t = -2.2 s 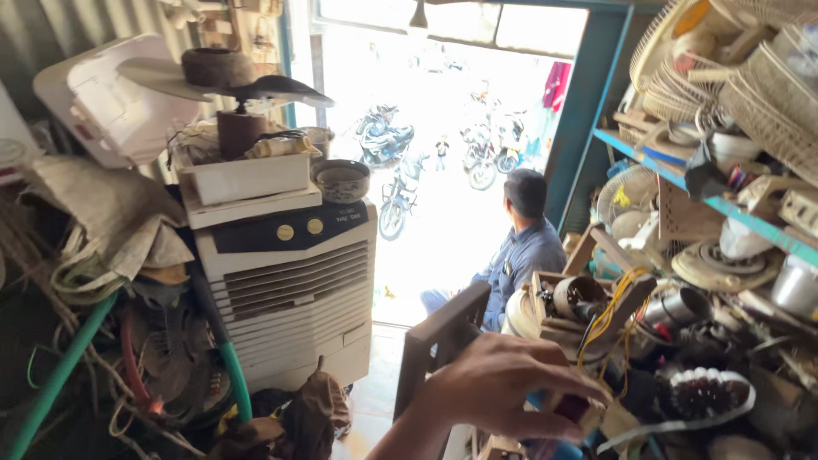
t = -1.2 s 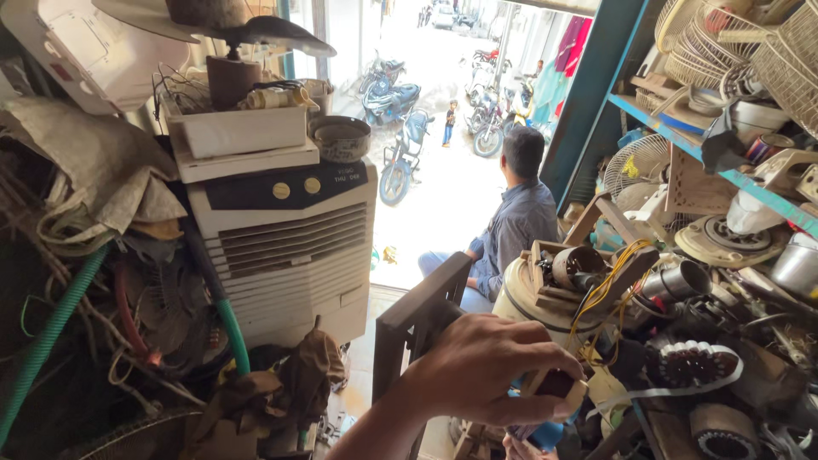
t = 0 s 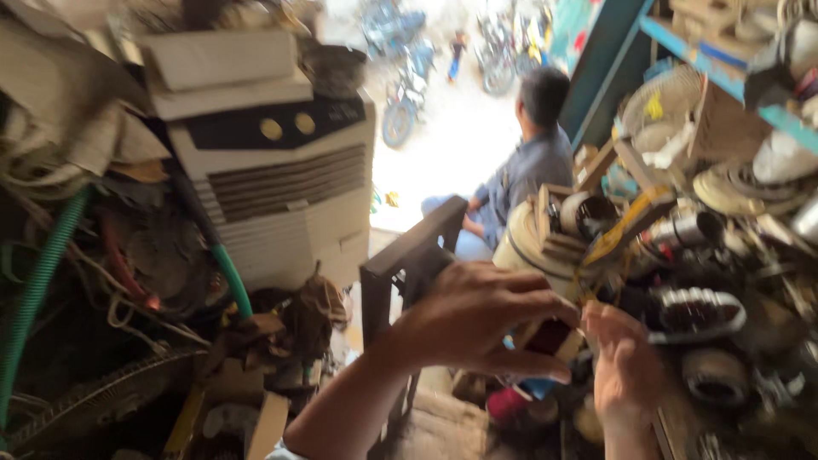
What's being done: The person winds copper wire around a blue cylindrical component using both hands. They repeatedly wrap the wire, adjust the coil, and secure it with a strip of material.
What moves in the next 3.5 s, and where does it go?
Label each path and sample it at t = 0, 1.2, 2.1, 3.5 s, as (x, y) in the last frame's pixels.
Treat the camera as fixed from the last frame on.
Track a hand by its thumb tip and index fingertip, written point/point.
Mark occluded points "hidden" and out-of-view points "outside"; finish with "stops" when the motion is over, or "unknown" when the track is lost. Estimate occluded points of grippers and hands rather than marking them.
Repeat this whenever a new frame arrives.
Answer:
blue winding form with copper coil: (542, 342) (542, 351) (495, 353) (467, 332)
left hand: (561, 385)/(572, 324) (577, 382)/(578, 324) (592, 396)/(586, 372) (540, 372)/(534, 356)
right hand: (625, 345)/(604, 319) (559, 348)/(556, 332) (539, 391)/(522, 373) (499, 377)/(490, 355)

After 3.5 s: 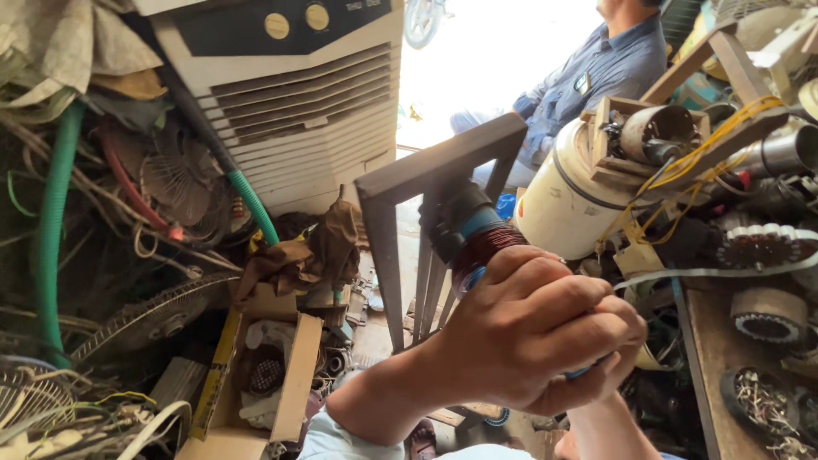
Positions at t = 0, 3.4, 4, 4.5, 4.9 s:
blue winding form with copper coil: (518, 281) hidden (545, 308) (545, 292) (530, 287)
thin pale tie strip: hidden (757, 390) (659, 370) (616, 341) (633, 336)
right hand: (547, 325)/(537, 300) (775, 401)/(763, 398) (666, 373)/(653, 355) (676, 373)/(644, 353) (761, 339)/(744, 327)

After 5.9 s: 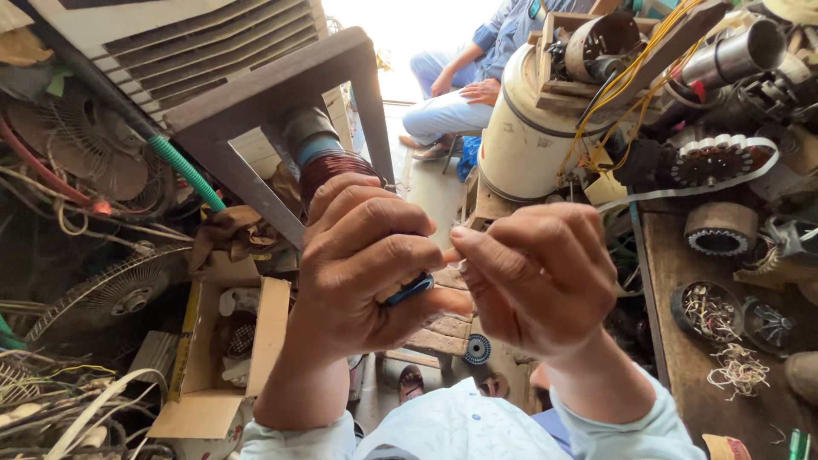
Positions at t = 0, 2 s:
blue winding form with copper coil: (360, 211) (291, 184)
left hand: (474, 308)/(435, 257) (227, 161)/(237, 132)
right hand: (457, 248)/(463, 234) (368, 194)/(375, 200)

